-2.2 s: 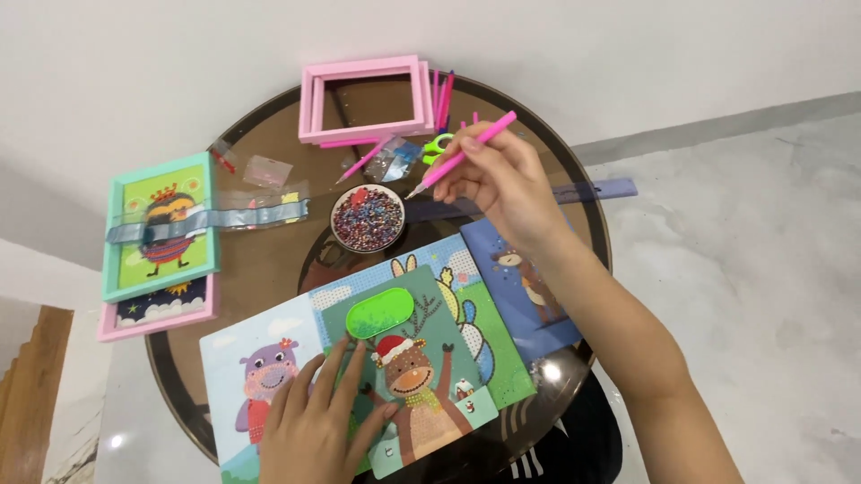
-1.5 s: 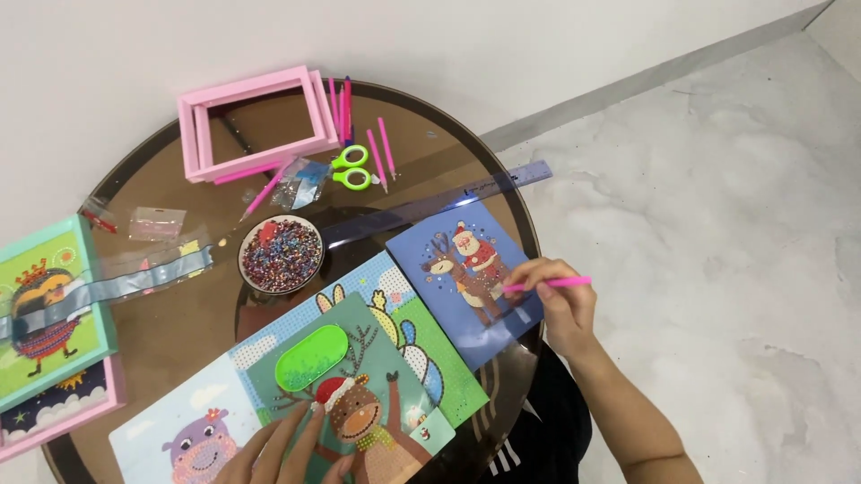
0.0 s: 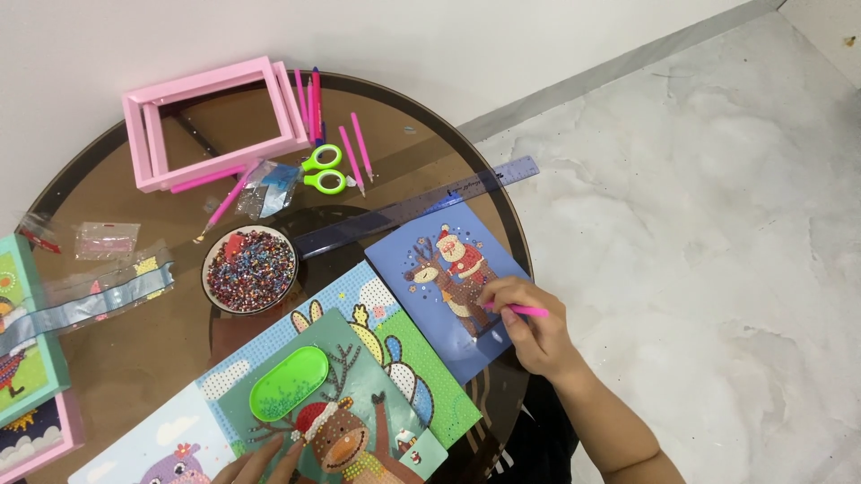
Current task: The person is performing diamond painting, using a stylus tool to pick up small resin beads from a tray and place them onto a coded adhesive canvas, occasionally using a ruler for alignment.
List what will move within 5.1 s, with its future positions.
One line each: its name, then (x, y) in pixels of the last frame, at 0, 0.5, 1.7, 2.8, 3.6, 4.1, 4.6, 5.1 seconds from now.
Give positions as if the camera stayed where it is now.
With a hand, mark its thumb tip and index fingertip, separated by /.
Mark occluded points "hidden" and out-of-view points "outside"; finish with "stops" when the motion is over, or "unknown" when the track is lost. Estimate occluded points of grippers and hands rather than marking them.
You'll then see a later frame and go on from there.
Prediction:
pink stylus pen: (517, 309) (515, 308) (524, 154) (555, 145) (508, 277) (481, 276) (561, 360) (456, 399)
transparent blue ruler: (417, 207) (417, 207) (417, 207) (438, 199) (407, 383) (385, 385) (385, 383) (370, 395)
left hand: (303, 476)/(299, 440) (315, 483)/(299, 441) outside outside outside outside/(290, 469) outside/(291, 467) outside/(308, 459)
right hand: (507, 306)/(495, 313) (506, 307)/(493, 311) (499, 190)/(506, 150) (532, 157)/(559, 163) (489, 296)/(523, 298) (463, 298)/(501, 297) (539, 355)/(521, 329) (446, 420)/(444, 412)

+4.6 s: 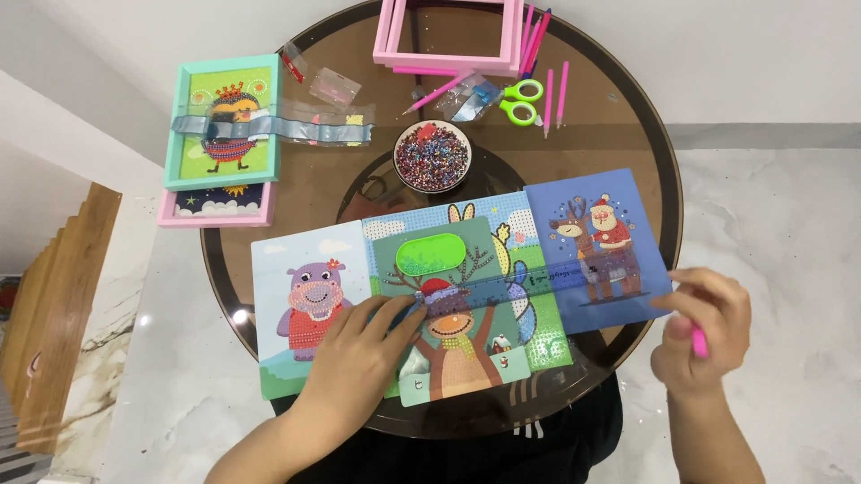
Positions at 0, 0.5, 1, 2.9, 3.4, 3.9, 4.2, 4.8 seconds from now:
pink stylus pen: (698, 336) (562, 331) (551, 326) hidden hidden hidden (629, 404) (612, 318)
transparent blue ruler: (511, 286) (494, 290) (488, 295) (491, 297) (490, 296) (495, 298) (495, 298) (483, 302)
left hand: (387, 338)/(420, 307) (431, 353)/(432, 308) (435, 366)/(429, 314) (424, 365)/(428, 316) (422, 367)/(426, 317) (409, 370)/(413, 320) (308, 422)/(324, 396) (365, 371)/(369, 340)
right hand: (683, 320)/(664, 298) (545, 343)/(546, 337) (523, 354)/(542, 338) outside/(457, 483) outside unknown

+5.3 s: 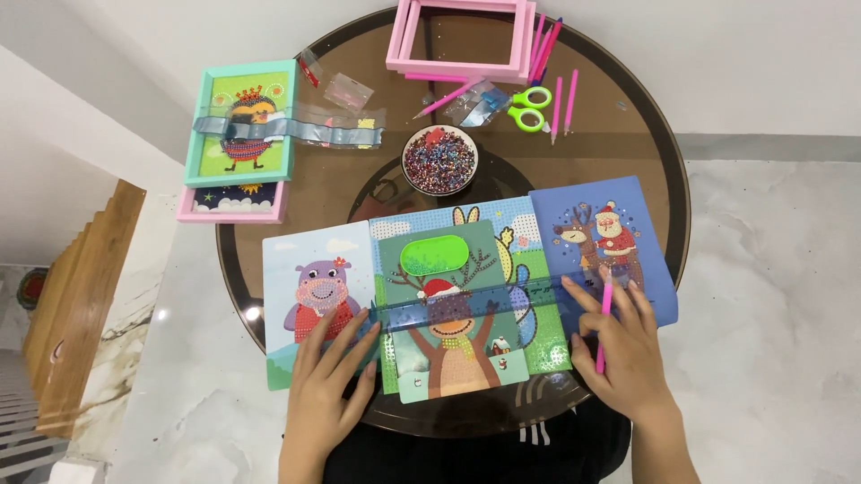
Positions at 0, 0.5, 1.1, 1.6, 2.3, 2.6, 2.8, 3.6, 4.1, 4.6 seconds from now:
pink stylus pen: (604, 320) (601, 321) (607, 320) (609, 317) (612, 319) (613, 335) (609, 333) (607, 330) (606, 326) (613, 331)
left hand: (372, 365)/(378, 327) (373, 362)/(377, 327) (371, 364)/(376, 332) (367, 360)/(369, 333) (350, 367)/(367, 340) (405, 408)/(387, 353) (404, 402)/(388, 351) (397, 389)/(385, 346) (393, 382)/(385, 342) (394, 388)/(382, 350)
right hand: (576, 338)/(590, 343) (575, 336)/(588, 341) (576, 334)/(589, 340) (577, 332)/(591, 339) (574, 336)/(592, 345) (546, 392)/(587, 357) (542, 386)/(581, 352) (538, 375)/(580, 352) (539, 363)/(581, 347) (540, 373)/(584, 350)

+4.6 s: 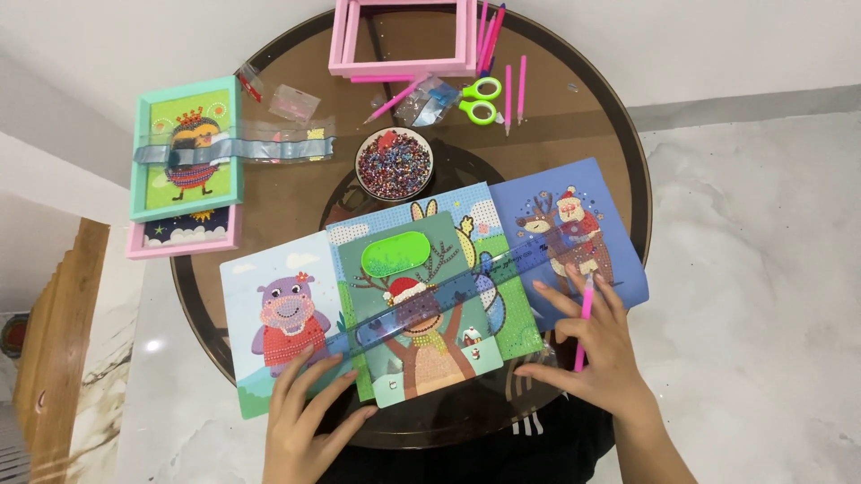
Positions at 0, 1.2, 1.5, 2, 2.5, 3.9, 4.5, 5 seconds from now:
pink stylus pen: (584, 321) (585, 393) (594, 394) (730, 324) (684, 285) (447, 151) (424, 142) (418, 150)
left hand: (371, 407)/(353, 370) (413, 363)/(406, 317) (409, 368)/(406, 325) (389, 329)/(382, 289) (399, 335)/(392, 301) (345, 377)/(333, 384) (401, 386)/(402, 344) (405, 388)/(401, 346)
right hand: (517, 373)/(557, 344) (547, 390)/(573, 412) (546, 394)/(568, 404) (671, 306)/(698, 299) (640, 288)/(664, 293) (416, 150)/(401, 151) (409, 159)/(405, 158) (405, 163)/(399, 161)

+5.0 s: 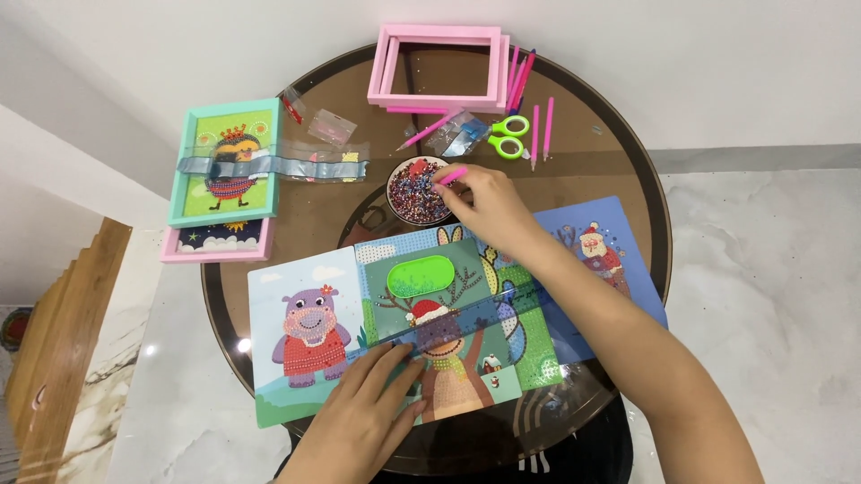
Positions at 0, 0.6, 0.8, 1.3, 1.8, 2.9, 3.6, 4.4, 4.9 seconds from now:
pink stylus pen: (451, 177) (454, 171) (452, 171) (450, 174) (450, 174) (581, 194) (593, 343) (586, 339) (578, 342)
left hand: (423, 409)/(422, 365) (426, 414)/(421, 367) (425, 415)/(421, 367) (425, 417)/(421, 369) (423, 418)/(422, 371) (430, 432)/(435, 379) (500, 480)/(516, 451) (482, 461)/(496, 432) (478, 466)/(487, 440)
right hand: (438, 188)/(431, 186) (443, 184)/(438, 183) (444, 188)/(437, 185) (443, 188)/(436, 187) (442, 188)/(435, 186) (542, 215)/(537, 201) (565, 348)/(561, 336) (556, 346)/(553, 332) (549, 349)/(545, 334)

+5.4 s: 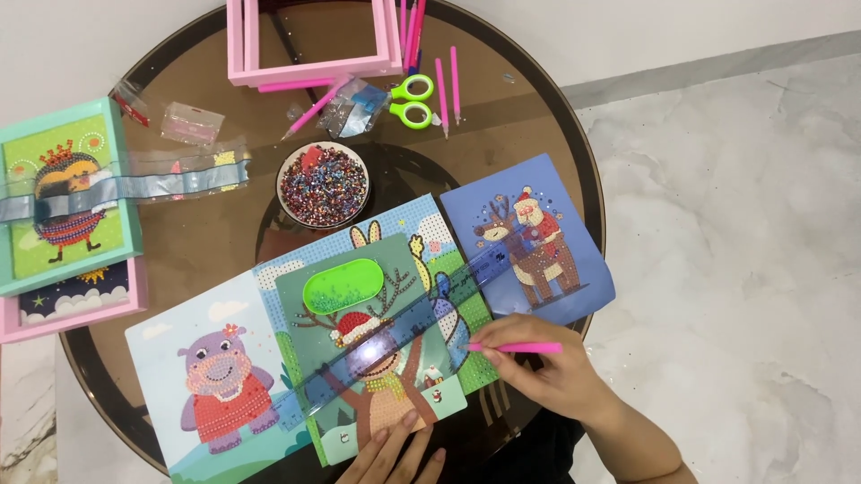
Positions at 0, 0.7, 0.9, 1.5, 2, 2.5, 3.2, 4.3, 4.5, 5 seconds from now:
pink stylus pen: (514, 347) (509, 352) (508, 352) (507, 352) (508, 355) (544, 405) (508, 429) (487, 394) (498, 404) (487, 407)
left hand: (441, 480)/(444, 452) (438, 480)/(441, 453) (438, 481)/(441, 454) (438, 480)/(441, 454) (438, 478)/(441, 456) outside/(445, 457) (450, 466)/(445, 437) (444, 449)/(457, 419) (442, 448)/(453, 416) (438, 433)/(440, 393)
right hand: (485, 358)/(476, 345) (480, 360)/(473, 351) (480, 360)/(473, 353) (479, 360)/(471, 352) (478, 364)/(472, 355) (524, 412)/(498, 375) (486, 406)/(507, 401) (483, 375)/(504, 385) (488, 380)/(506, 388) (480, 385)/(502, 392)

